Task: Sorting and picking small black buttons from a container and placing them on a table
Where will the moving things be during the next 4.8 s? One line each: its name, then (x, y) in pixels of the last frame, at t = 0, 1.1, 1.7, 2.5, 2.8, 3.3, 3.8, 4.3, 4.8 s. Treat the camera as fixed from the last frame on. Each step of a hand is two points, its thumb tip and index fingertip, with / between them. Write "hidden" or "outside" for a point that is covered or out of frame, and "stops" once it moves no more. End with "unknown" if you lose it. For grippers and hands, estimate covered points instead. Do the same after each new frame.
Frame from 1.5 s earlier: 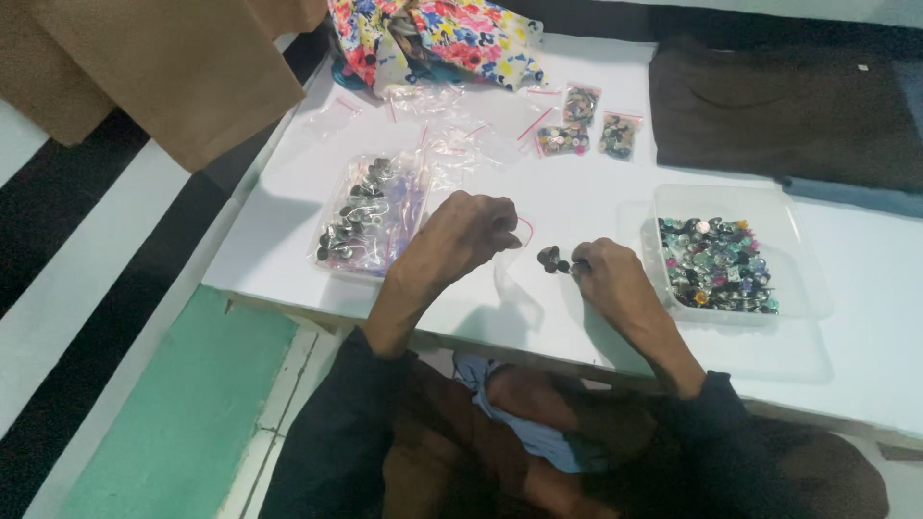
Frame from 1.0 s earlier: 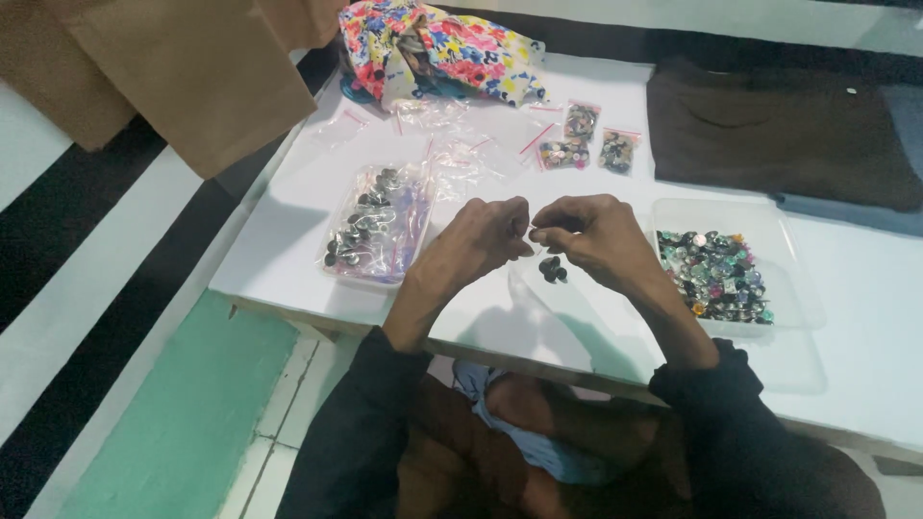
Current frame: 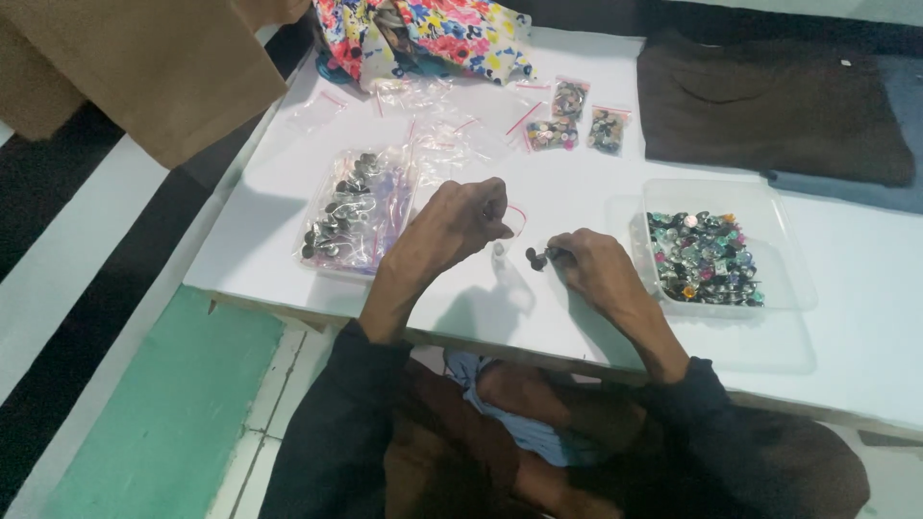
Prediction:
small clear zip bag with red seal: (505, 235) (507, 246) (501, 241) (503, 248) (494, 236) (500, 239) (500, 245) (514, 253) (527, 278)
small black button: (531, 254) (531, 254) (531, 254) (531, 254) (531, 254) (536, 271) (499, 217) hidden hidden
small black button: (537, 265) (537, 265) (537, 265) (537, 265) (523, 287) (530, 278) (493, 224) hidden hidden
left hand: (504, 233)/(500, 219) (513, 232)/(507, 221) (500, 234)/(498, 222) (511, 232)/(505, 218) (494, 230)/(490, 219) (497, 234)/(498, 224) (498, 236)/(495, 229) (523, 242)/(514, 223) (515, 258)/(513, 253)
right hand: (560, 258)/(549, 244) (522, 222)/(510, 197) (551, 266)/(544, 253) (524, 224)/(512, 195) (527, 277)/(521, 249) (543, 288)/(532, 271) (509, 216)/(499, 201) (524, 241)/(528, 190) (531, 254)/(522, 248)

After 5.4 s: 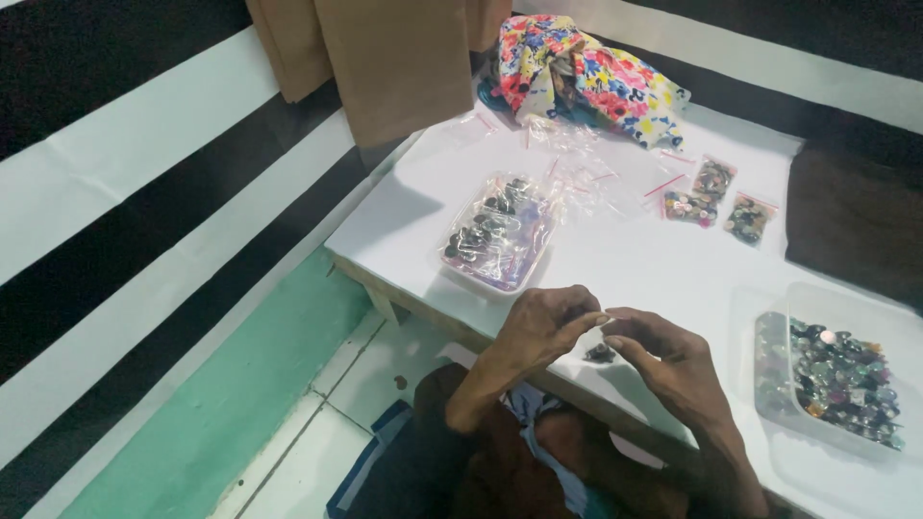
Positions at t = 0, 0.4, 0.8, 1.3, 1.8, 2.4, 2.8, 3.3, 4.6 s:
small clear zip bag with red seal: (601, 343) (616, 307) (558, 238) (506, 200) (504, 201) (502, 196) (502, 198) (509, 201) (509, 201)
left hand: (606, 317)/(596, 315) (607, 352)/(600, 323) (535, 253)/(518, 231) (483, 196)/(490, 183) (482, 192)/(492, 181) (480, 184)/(487, 175) (478, 182)/(488, 175) (476, 172)/(480, 164) (792, 373)/(803, 356)
right hand: (609, 341)/(607, 318) (644, 284)/(638, 275) (600, 225)/(603, 221) (542, 218)/(555, 184) (525, 224)/(517, 206) (520, 228)/(513, 202) (520, 233)/(514, 203) (561, 234)/(564, 211) (849, 351)/(833, 354)

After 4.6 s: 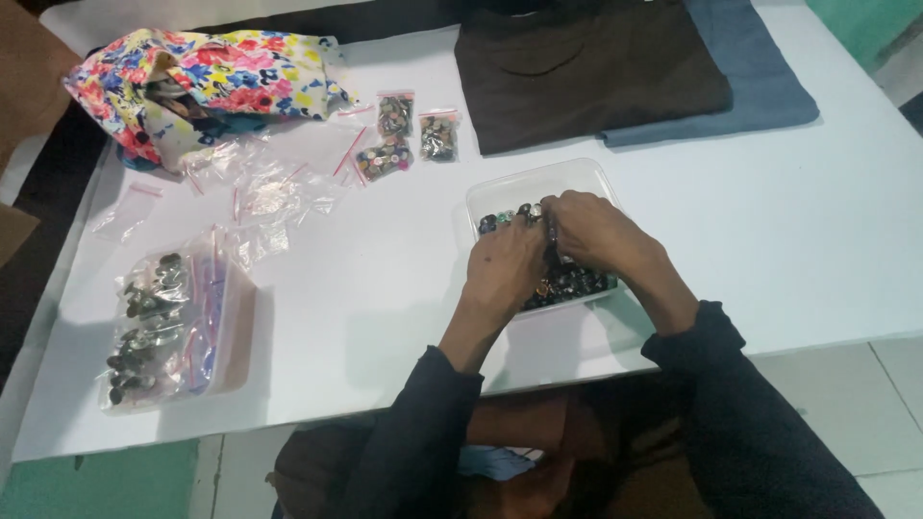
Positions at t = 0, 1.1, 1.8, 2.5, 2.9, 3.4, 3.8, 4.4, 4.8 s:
left hand: (532, 261)/(534, 239) (515, 226)/(536, 204) (514, 251)/(530, 224) (519, 243)/(529, 211) (502, 237)/(522, 200) (504, 248)/(521, 203) (502, 228)/(519, 192) (522, 226)/(525, 205) (519, 226)/(521, 212)
right hand: (548, 220)/(549, 224) (562, 227)/(537, 220) (564, 226)/(552, 221) (566, 253)/(544, 254) (563, 220)/(549, 210) (549, 226)/(541, 217) (547, 236)/(535, 229) (539, 216)/(536, 211) (532, 215)/(517, 215)

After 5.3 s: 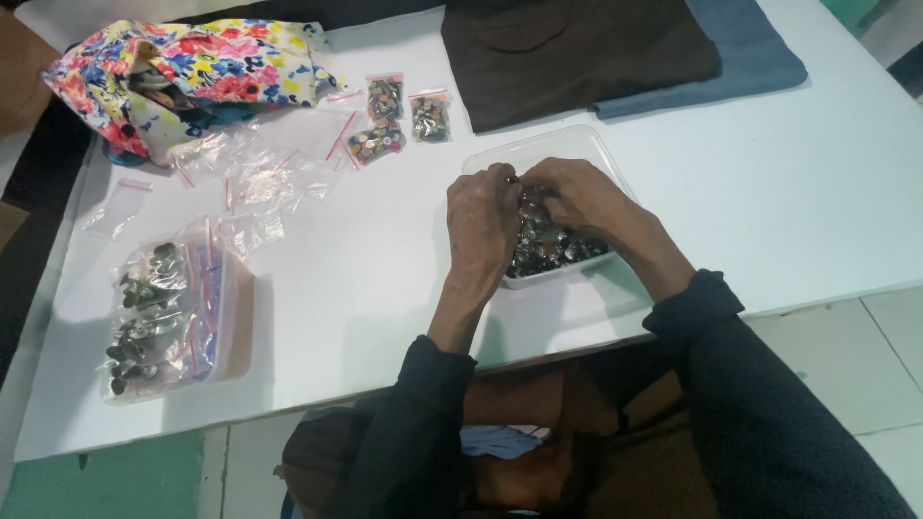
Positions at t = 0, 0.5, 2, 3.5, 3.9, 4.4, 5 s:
left hand: (512, 189)/(513, 174) (512, 194)/(516, 170) (500, 205)/(521, 173) (507, 181)/(514, 169) (520, 184)/(525, 176) (518, 177)/(519, 171) (502, 172)/(505, 160)
right hand: (538, 198)/(517, 187) (535, 194)/(530, 186) (556, 221)/(557, 215) (552, 203)/(545, 197) (544, 193)/(535, 191) (537, 203)/(525, 189) (530, 216)/(510, 209)

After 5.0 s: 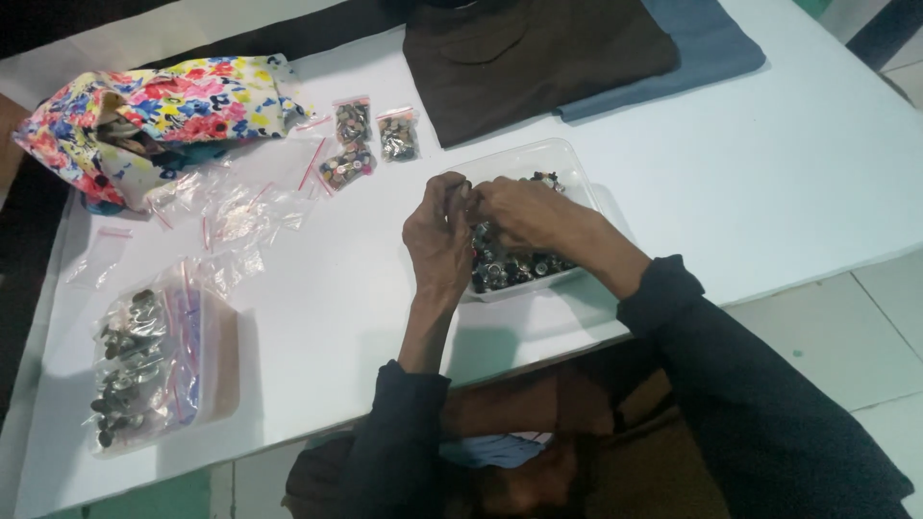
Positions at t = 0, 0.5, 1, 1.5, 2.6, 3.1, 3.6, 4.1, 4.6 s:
right hand: (497, 229)/(477, 223) (507, 209)/(498, 208) (501, 225)/(491, 225) (498, 200)/(500, 214) (499, 192)/(498, 211) (501, 211)/(484, 193) (496, 256)/(481, 239) (530, 190)/(516, 186) (509, 265)/(497, 252)

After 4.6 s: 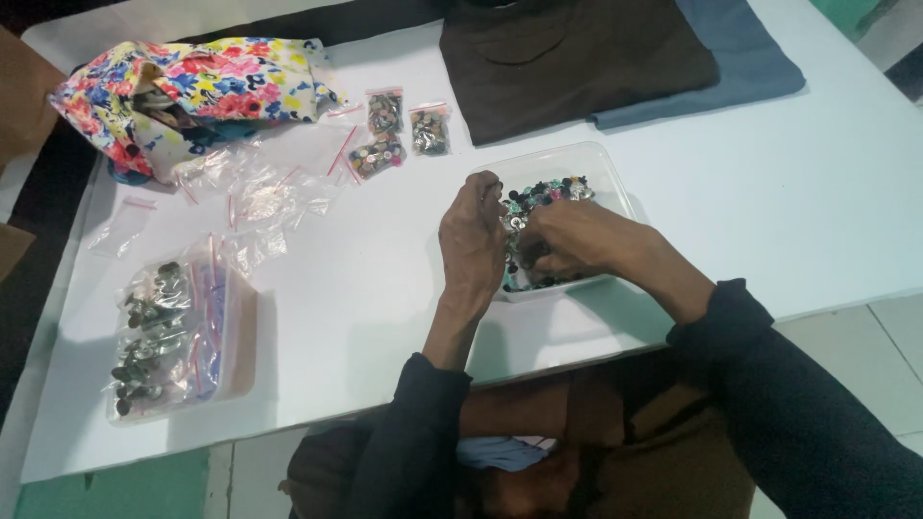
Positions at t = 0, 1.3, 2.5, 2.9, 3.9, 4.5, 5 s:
left hand: (492, 194)/(497, 180) (505, 193)/(508, 181) (511, 205)/(513, 190) (512, 199)/(513, 191) (385, 286)/(382, 276) (393, 294)/(393, 279) (376, 288)/(360, 275)
right hand: (534, 266)/(522, 252) (530, 219)/(513, 218) (535, 218)/(519, 217) (522, 200)/(514, 188) (394, 288)/(392, 281) (400, 293)/(402, 276) (422, 325)/(413, 314)

